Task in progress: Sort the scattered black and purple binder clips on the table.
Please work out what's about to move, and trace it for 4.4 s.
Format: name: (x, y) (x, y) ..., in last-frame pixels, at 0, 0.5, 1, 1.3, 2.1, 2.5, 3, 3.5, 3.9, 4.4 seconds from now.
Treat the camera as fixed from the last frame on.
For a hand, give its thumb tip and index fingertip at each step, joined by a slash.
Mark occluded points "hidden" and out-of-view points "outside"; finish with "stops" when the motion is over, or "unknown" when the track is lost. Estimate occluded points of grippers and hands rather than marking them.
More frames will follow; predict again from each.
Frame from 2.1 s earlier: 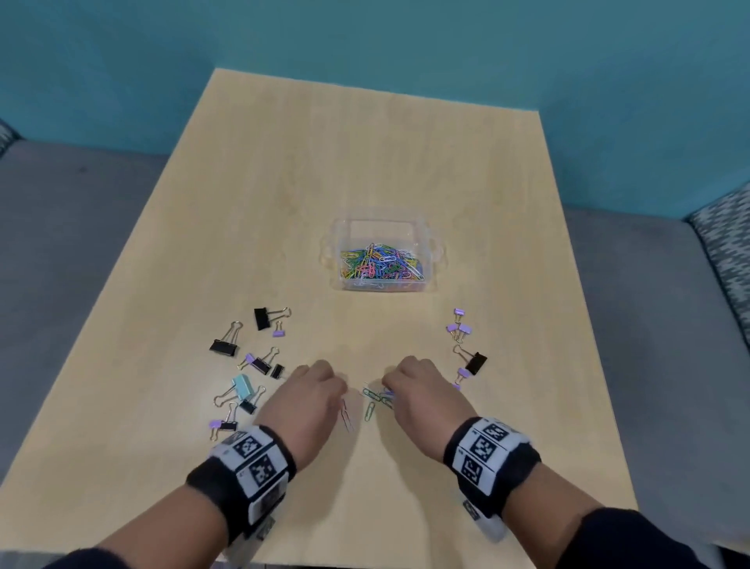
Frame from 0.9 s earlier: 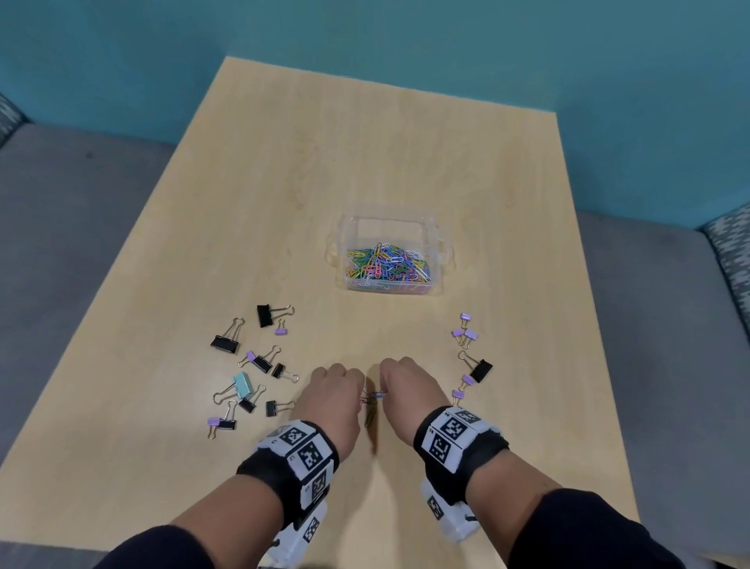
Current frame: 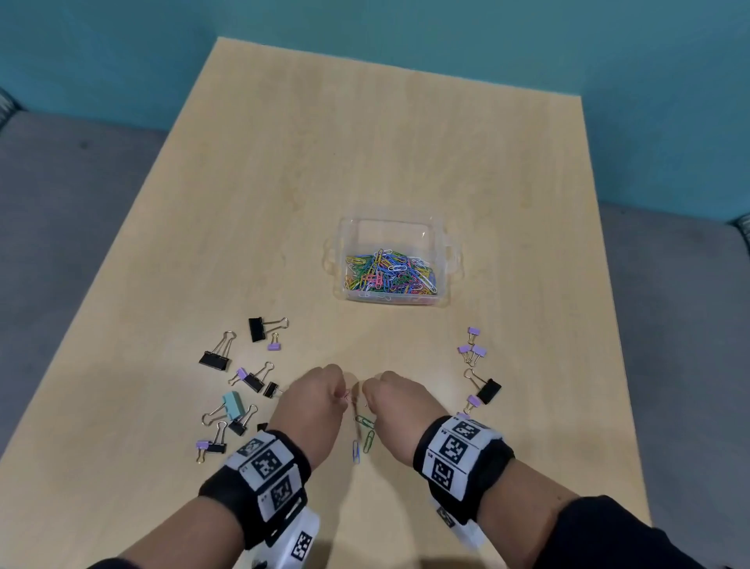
small bunch of green and blue paper clips: (364, 436) (364, 436) (366, 434) (363, 430) (356, 435) (383, 387) (417, 326) hidden hidden hidden
blue paper clip: hidden hidden hidden hidden hidden hidden (398, 405) (398, 405) (394, 408) (353, 406)
left hand: (339, 395)/(335, 401) (376, 261)/(365, 254) (363, 466)/(348, 429) (340, 432)/(351, 424) (332, 431)/(347, 422) (333, 443)/(356, 419) (346, 309)/(346, 306) (333, 389)/(351, 389) (305, 441)/(331, 441) (297, 468)/(321, 450)
right hand: (394, 410)/(370, 409) (413, 257)/(417, 252) (373, 447)/(369, 410) (379, 431)/(366, 421) (381, 426)/(368, 428) (381, 430)/(366, 425) (424, 336)/(425, 331) (420, 386)/(402, 377) (409, 401)/(405, 403) (370, 406)/(357, 396)

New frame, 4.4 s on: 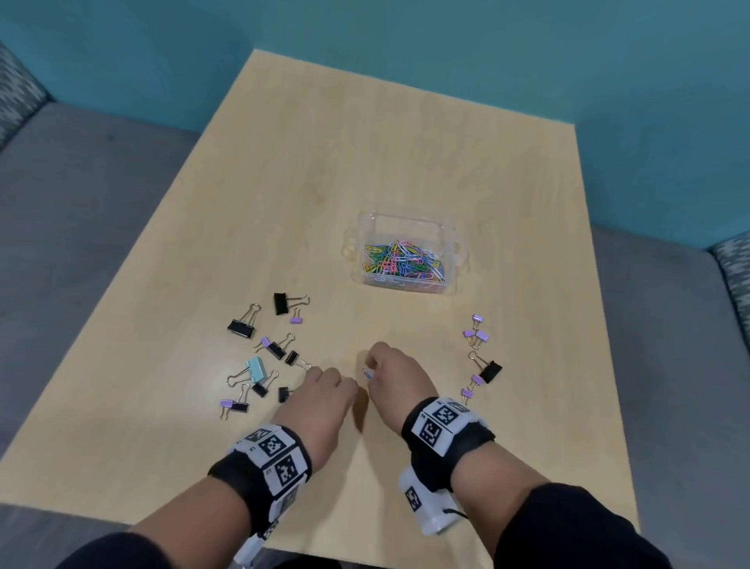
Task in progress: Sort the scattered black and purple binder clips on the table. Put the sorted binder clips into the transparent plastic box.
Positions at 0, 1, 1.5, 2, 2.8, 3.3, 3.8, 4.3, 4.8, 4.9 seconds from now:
large black binder clip: (241, 327) (245, 330) (246, 332) (245, 295) hidden hidden (375, 229) stops
large black binder clip: (282, 304) (282, 304) (282, 304) (282, 304) (278, 293) (393, 206) (399, 226) stops
left hand: (312, 433)/(337, 414) (391, 245)/(388, 242) (261, 320)/(248, 300) (240, 312)/(237, 306) (286, 301)/(273, 292) (404, 213)/(394, 195) (316, 307)/(292, 296) (305, 314)/(304, 314) (226, 316)/(240, 307) (233, 319)/(247, 316)
right hand: (383, 376)/(372, 368) (443, 255)/(435, 247) (483, 313)/(483, 306) (511, 319)/(499, 322) (500, 335)/(501, 331) (429, 217)/(432, 212) (466, 310)/(482, 309) (463, 319)/(461, 314) (537, 359)/(532, 342) (536, 365)/(525, 348)

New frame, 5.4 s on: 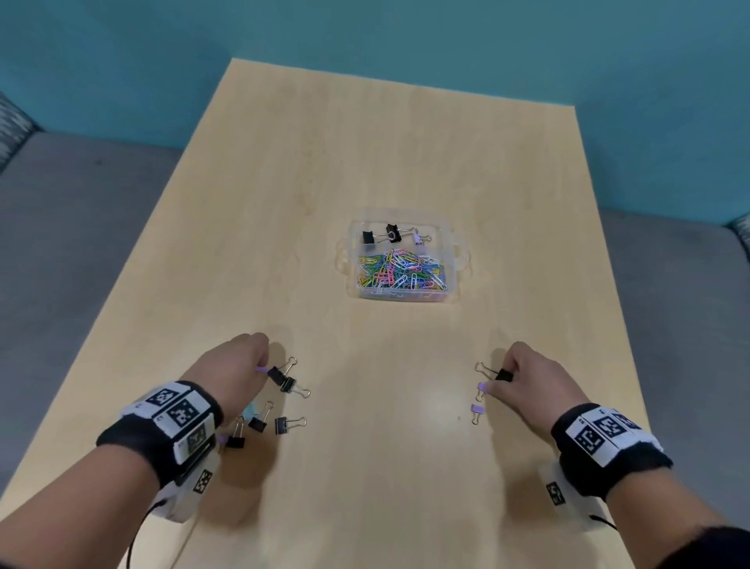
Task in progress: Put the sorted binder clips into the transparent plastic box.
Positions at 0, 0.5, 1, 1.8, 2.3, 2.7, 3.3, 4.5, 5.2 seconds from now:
medium black binder clip: (277, 375) (277, 375) (277, 375) (284, 368) (295, 369) hidden hidden hidden hidden
large black binder clip: (503, 375) (512, 310) (415, 226) (404, 238) (404, 238) (404, 238) (404, 238) hidden hidden
small purple binder clip: (483, 388) (483, 388) (483, 388) (490, 377) (503, 397) (514, 415) hidden hidden hidden
left hand: (258, 365)/(257, 367) (273, 335)/(283, 331) (390, 213)/(395, 208) (293, 370)/(282, 349) (289, 368)/(284, 370) (264, 358)/(280, 358) (310, 382)/(294, 374) (218, 367)/(218, 359) (252, 413)/(244, 395)
right hand: (483, 385)/(512, 378) (505, 298)/(510, 299) (418, 203)/(417, 211) (493, 380)/(488, 379) (506, 380)/(498, 380) (512, 407)/(498, 391) (474, 400)/(482, 405) (433, 189)/(432, 202) (272, 433)/(279, 412)

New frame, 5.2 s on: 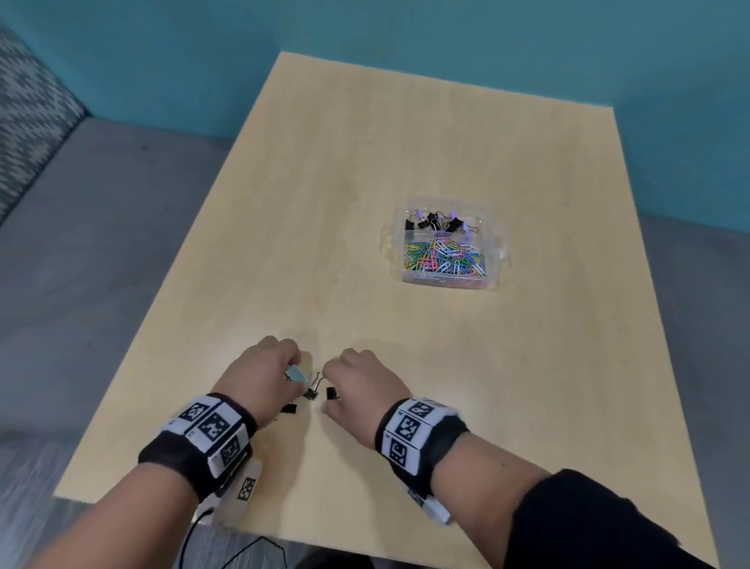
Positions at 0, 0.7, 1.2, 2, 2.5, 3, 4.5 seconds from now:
teal binder clip: (295, 374) (247, 387) hidden hidden hidden hidden (438, 221)
small black binder clip: (311, 393) (311, 393) (311, 391) (315, 391) (360, 348) hidden hidden
small black binder clip: (332, 393) (350, 384) hidden hidden hidden hidden hidden
left hand: (305, 382)/(297, 365) (236, 391)/(239, 380) (284, 419)/(273, 420) (286, 426)/(277, 411) (299, 365)/(288, 369) (432, 202)/(438, 200) (377, 324)/(381, 319)
right hand: (325, 400)/(330, 383) (370, 387)/(347, 384) (326, 383)/(316, 384) (341, 393)/(332, 377) (369, 347)/(379, 342) (469, 199)/(470, 197) (509, 421)/(529, 364)

